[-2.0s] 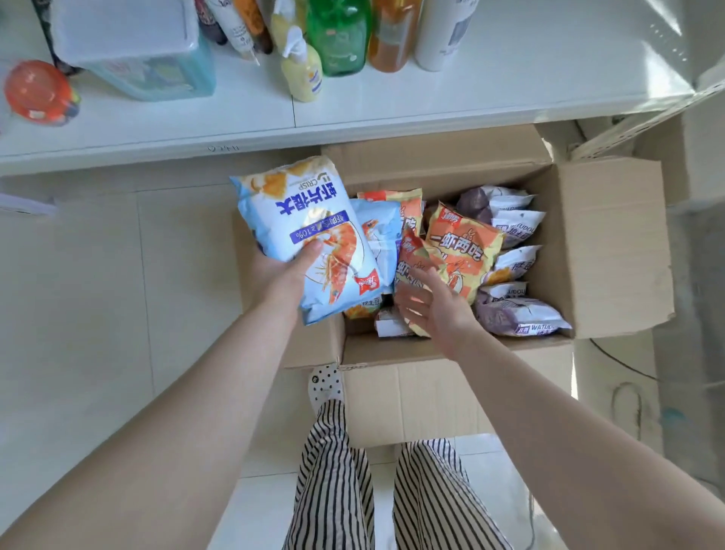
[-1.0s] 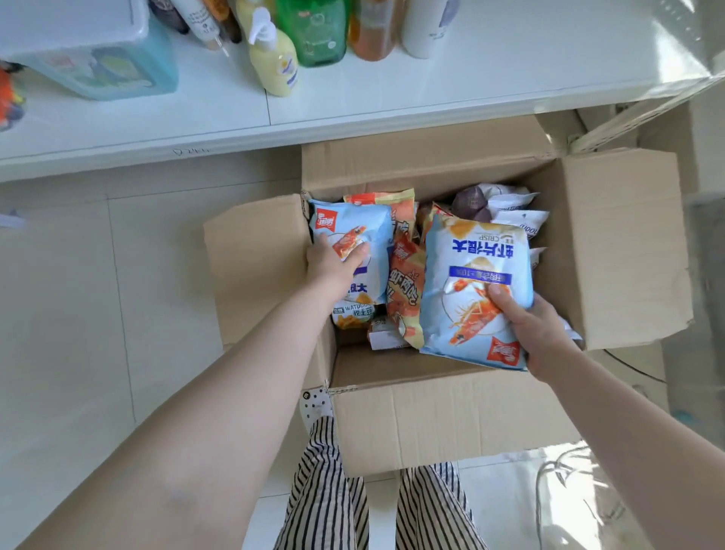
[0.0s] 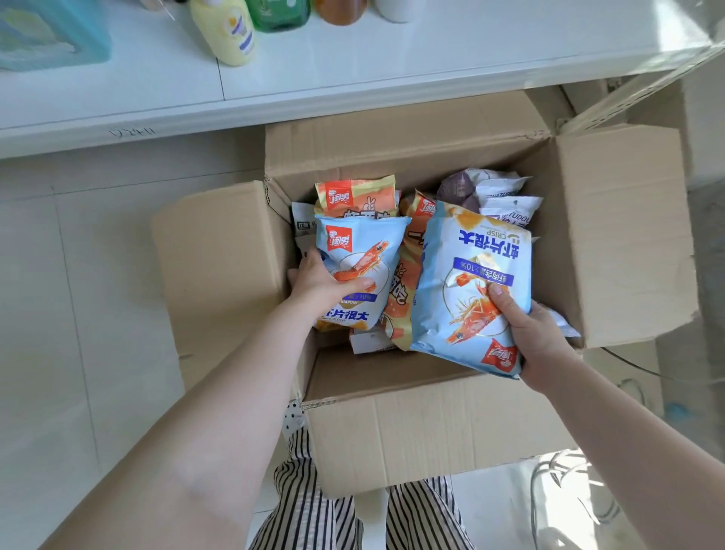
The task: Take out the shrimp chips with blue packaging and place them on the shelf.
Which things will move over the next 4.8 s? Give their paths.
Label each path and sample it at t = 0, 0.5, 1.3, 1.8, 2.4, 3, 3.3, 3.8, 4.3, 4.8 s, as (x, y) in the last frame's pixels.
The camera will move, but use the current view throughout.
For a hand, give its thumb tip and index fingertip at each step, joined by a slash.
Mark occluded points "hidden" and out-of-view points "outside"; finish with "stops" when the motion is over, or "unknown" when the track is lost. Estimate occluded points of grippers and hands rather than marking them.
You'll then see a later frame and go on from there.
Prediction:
blue shrimp chip bag: (357, 270) (368, 290) hidden hidden hidden hidden hidden hidden hidden hidden
left hand: (370, 278)/(326, 250) (380, 286)/(334, 263) unknown
right hand: (488, 285)/(482, 291) (476, 330)/(477, 293) unknown

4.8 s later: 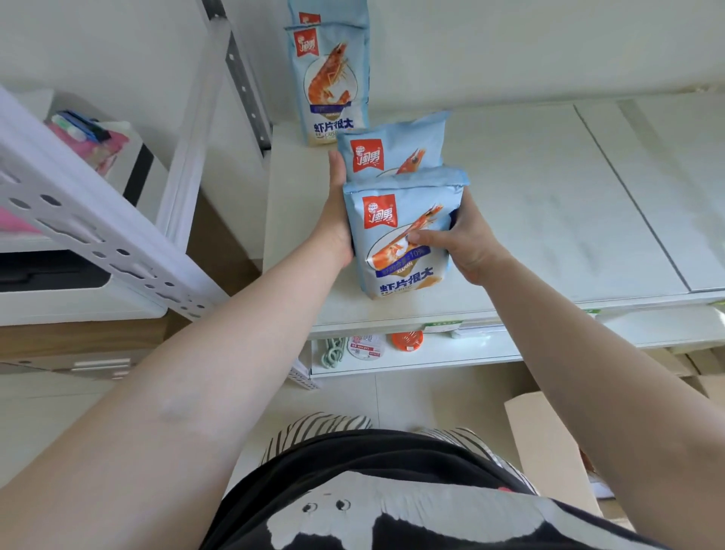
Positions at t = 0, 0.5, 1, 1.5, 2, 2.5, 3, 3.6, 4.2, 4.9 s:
blue shrimp chip bag: (402, 235) (406, 226) (402, 220) (393, 208) (388, 213) (393, 229) (352, 169) (336, 135) stops
blue shrimp chip bag: (394, 153) (405, 158) (410, 148) (408, 132) (387, 141) (389, 163) (346, 99) (330, 61) stops
left hand: (337, 152)/(398, 166) (360, 123)/(369, 128) (395, 142)/(392, 125) (394, 149)/(380, 149) (379, 197)/(360, 167) (380, 246)/(372, 199) (339, 174)/(337, 149) (326, 129)/(323, 126) (324, 104)/(314, 94) (320, 121)/(317, 113)
right hand: (409, 244)/(425, 193) (405, 249)/(418, 205) (405, 243)/(416, 199) (400, 235)/(411, 198) (405, 214)/(419, 184) (411, 222)/(413, 197) (370, 148)/(363, 139) (352, 111)/(354, 110) (358, 86)/(366, 94) (354, 74)/(361, 84)

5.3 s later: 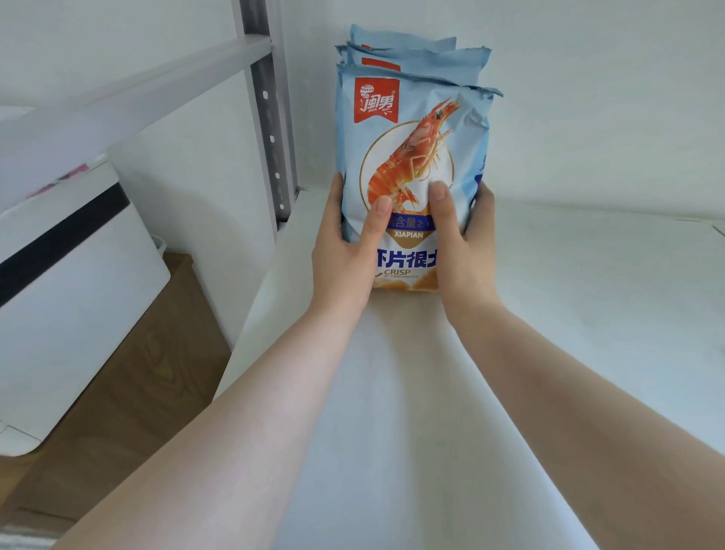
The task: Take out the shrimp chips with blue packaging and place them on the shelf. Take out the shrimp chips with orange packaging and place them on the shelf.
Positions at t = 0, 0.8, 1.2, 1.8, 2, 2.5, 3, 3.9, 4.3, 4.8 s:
blue shrimp chip bag: (410, 181) (410, 181) (422, 203) (422, 203) (422, 203) hidden hidden hidden hidden hidden
left hand: (390, 193)/(357, 177) (372, 192)/(371, 191) (350, 207)/(314, 199) unknown
right hand: (435, 184)/(457, 173) (436, 187)/(441, 193) (473, 216)/(498, 208) unknown

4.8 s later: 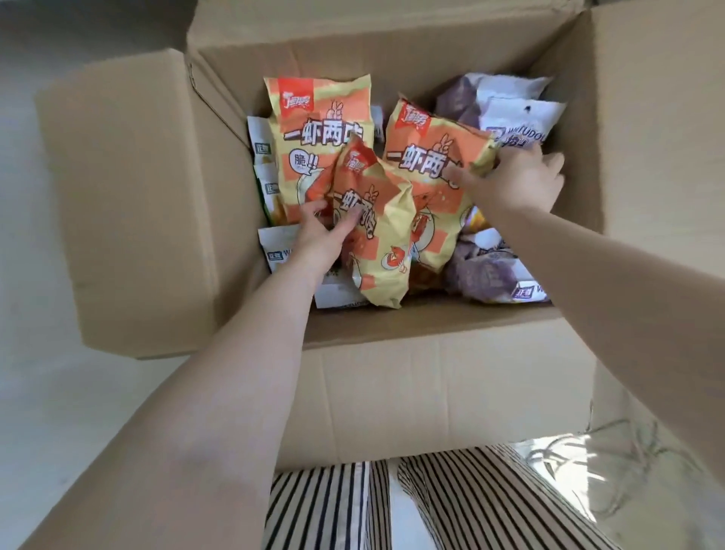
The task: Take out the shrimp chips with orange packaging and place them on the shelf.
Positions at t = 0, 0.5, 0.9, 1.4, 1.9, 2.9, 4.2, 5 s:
orange shrimp chip bag: (374, 223) (391, 222) (361, 222) hidden hidden hidden hidden hidden
orange shrimp chip bag: (434, 181) (447, 163) (468, 143) hidden hidden hidden hidden hidden
left hand: (360, 205)/(327, 204) (390, 207)/(362, 208) (365, 191)/(343, 199) unknown
right hand: (446, 164)/(486, 175) (459, 156)/(483, 180) (487, 133)/(493, 136) unknown

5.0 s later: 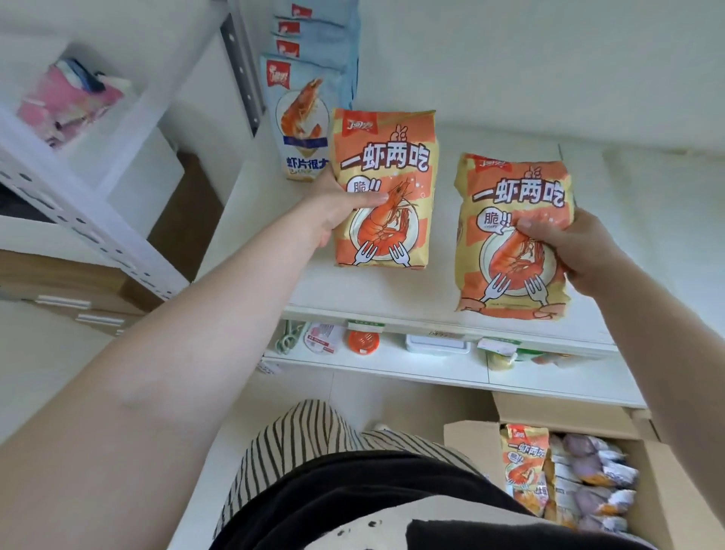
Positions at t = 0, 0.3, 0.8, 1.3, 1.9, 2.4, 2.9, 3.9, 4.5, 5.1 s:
orange shrimp chip bag: (384, 188) (414, 169) (412, 170) (432, 130) (435, 127) (453, 128) (466, 129) (434, 102) (433, 90) (431, 84)
orange shrimp chip bag: (513, 237) (513, 208) (491, 225) (426, 213) (423, 210) (426, 197) (421, 197) (419, 187) (417, 170) (426, 160)
left hand: (392, 201)/(372, 174) (421, 163)/(397, 145) (415, 113)/(407, 103) (424, 121)/(421, 117) (417, 143)/(407, 140) (421, 122)/(418, 118) (461, 128)/(459, 118) (393, 250)/(391, 178) (409, 198)/(394, 146) (402, 216)/(401, 162)
right hand: (516, 226)/(521, 213) (512, 207)/(523, 192) (491, 234)/(501, 212) (423, 221)/(451, 196) (420, 215)/(447, 192) (419, 222)/(468, 176) (413, 233)/(453, 179) (419, 242)/(440, 183) (417, 217)/(435, 162) (419, 208)/(434, 164)

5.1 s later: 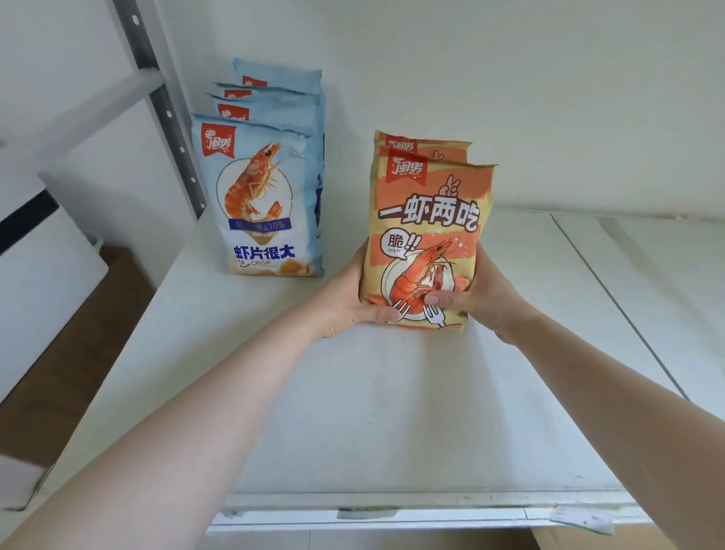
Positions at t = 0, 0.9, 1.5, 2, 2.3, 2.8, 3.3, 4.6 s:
orange shrimp chip bag: (424, 147) (409, 101) (428, 100) (402, 93) (404, 98) (408, 104) hidden (418, 24)
orange shrimp chip bag: (426, 239) (409, 172) (399, 174) (364, 161) (364, 163) (358, 154) (362, 161) (413, 142)
left hand: (403, 315)/(392, 244) (399, 200)/(379, 175) (427, 134)/(404, 71) unknown
right hand: (425, 303)/(434, 243) (404, 216)/(415, 176) (398, 227)/(423, 168) (362, 219)/(391, 163) (357, 213)/(399, 159) (363, 226)/(389, 164) (363, 189)/(377, 151) (529, 402)/(540, 305)

